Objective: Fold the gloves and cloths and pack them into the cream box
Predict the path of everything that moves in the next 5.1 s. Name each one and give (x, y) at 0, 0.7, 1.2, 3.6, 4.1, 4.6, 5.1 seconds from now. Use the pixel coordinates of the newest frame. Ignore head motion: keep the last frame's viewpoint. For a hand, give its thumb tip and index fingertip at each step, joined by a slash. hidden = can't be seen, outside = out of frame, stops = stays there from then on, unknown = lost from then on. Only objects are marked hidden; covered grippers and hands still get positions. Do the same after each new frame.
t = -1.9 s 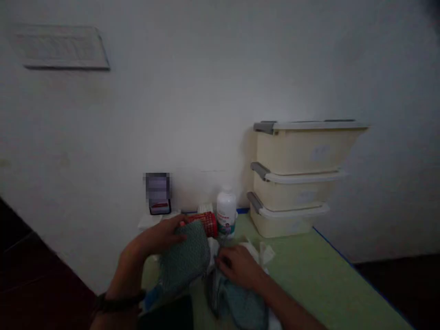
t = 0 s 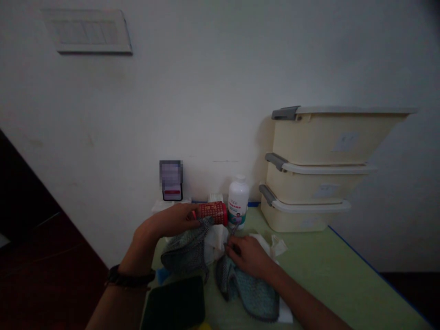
gray-green cloth: (186, 249) (201, 236) (203, 232) (193, 253) stops
white plastic bottle: (238, 201) (238, 201) (238, 201) (237, 198) (263, 170) (245, 197) (250, 194)
red patterned can: (212, 214) (212, 214) (212, 214) hidden (214, 212) (195, 184) (199, 197)
left hand: (199, 223)/(204, 222) (206, 202)/(200, 210) (200, 186)/(199, 197) unknown
right hand: (228, 249)/(229, 254) (229, 250)/(230, 254) (230, 251)/(230, 253) (231, 203)/(246, 180) (249, 181)/(274, 155) (237, 199)/(251, 178) (232, 199)/(234, 183)

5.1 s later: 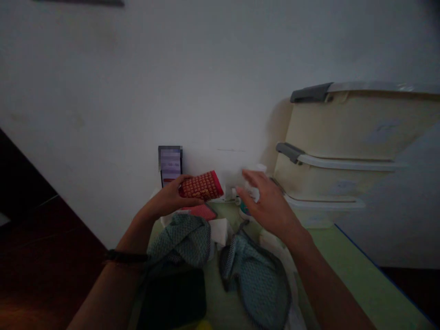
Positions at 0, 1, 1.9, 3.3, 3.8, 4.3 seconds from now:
gray-green cloth: (180, 242) (192, 204) (186, 243) (196, 236) (199, 234) (155, 257)
gray-green cloth: (256, 277) (256, 277) (241, 248) (226, 234) (231, 233) (235, 235)
red patterned can: (201, 187) (218, 211) (218, 211) (218, 211) (218, 211) hidden
white rubber glove: (219, 233) (257, 183) (248, 214) (242, 274) stops
left hand: (202, 201)/(195, 179) (189, 173)/(184, 172) (198, 234)/(202, 232) (202, 219)/(208, 212) (207, 216)/(211, 209) (216, 197)/(220, 192)
right hand: (238, 191)/(241, 173) (261, 184)/(261, 177) (262, 248)/(253, 216) (232, 234)/(232, 229) (239, 220)/(238, 222) (254, 201)/(251, 203)

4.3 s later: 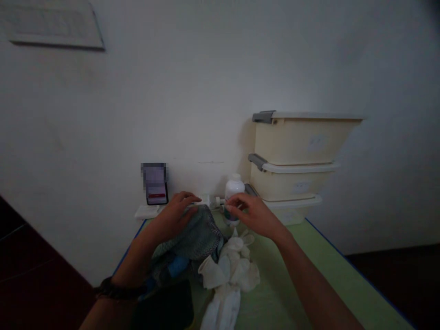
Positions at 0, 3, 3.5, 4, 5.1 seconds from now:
cream plastic box: (303, 141) (213, 266) (209, 265) (212, 271) (211, 270)
white lid with gray handle: (309, 115) (212, 226) (209, 224) (211, 229) (211, 228)
right hand: (230, 208)/(228, 210) (251, 208)/(256, 219) (252, 206)/(256, 224) (264, 197)/(263, 204) (215, 221)/(217, 202)

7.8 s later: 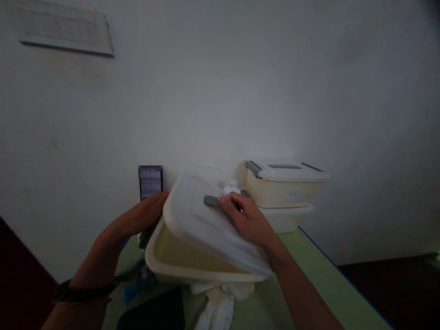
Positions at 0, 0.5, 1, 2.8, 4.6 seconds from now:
cream plastic box: (196, 257) (201, 241) (198, 239) (194, 222) (207, 240)
white lid with gray handle: (217, 220) (282, 201) (314, 246) (299, 275) (299, 275)
left hand: (177, 198)/(187, 194) (183, 199)/(185, 194) (185, 199)/(188, 198) (160, 189)/(166, 197) unknown
right hand: (218, 198)/(223, 212) (265, 178)/(269, 199) (295, 222)/(303, 242) (244, 189)/(245, 179) (255, 207)/(248, 213)

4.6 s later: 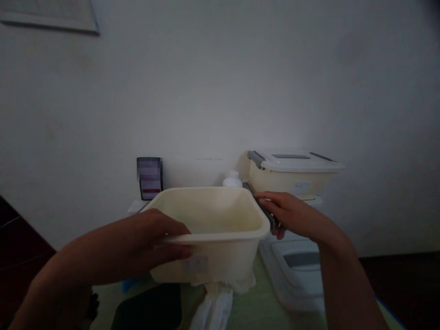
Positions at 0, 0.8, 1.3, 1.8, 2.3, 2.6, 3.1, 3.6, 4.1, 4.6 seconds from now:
cream plastic box: (205, 234) (202, 243) (209, 218) (198, 212) (201, 217) (199, 221) (215, 227) (207, 228) (218, 233) (258, 238)
right hand: (256, 200)/(249, 206) (248, 210)/(256, 226) (260, 193)/(258, 209) (265, 183)/(256, 196) (266, 193)/(269, 212) (258, 206)/(261, 213) (271, 199)/(262, 197) (261, 200)/(253, 199) (265, 198)/(259, 207) (294, 202)/(280, 201)

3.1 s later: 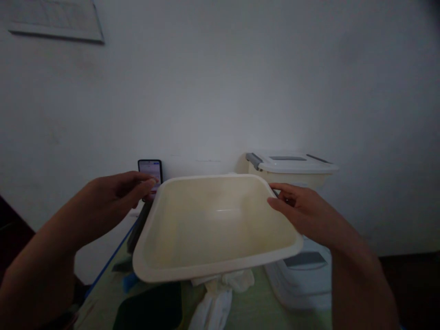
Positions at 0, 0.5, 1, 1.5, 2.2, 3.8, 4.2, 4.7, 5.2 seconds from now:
white rubber glove: (210, 280) (210, 280) (210, 280) (210, 280) (210, 280) (211, 265) (207, 269) (225, 246) (212, 270)
cream plastic box: (215, 226) (208, 227) (219, 232) (257, 236) (318, 246) (326, 246) stops
yellow sponge: hidden hidden hidden hidden hidden hidden (185, 253) (213, 214) (211, 220)
left hand: (155, 184)/(155, 185) (170, 192)/(168, 188) (175, 202)/(176, 204) (193, 214)/(201, 207) (275, 257)/(277, 227) unknown
right hand: (269, 199)/(261, 198) (259, 200)/(252, 199) (263, 199)/(258, 207) (291, 202)/(278, 201) (346, 216)/(347, 222) (224, 260)/(220, 260) (211, 291)/(210, 253) (229, 257)/(226, 245) (214, 286)/(213, 257)

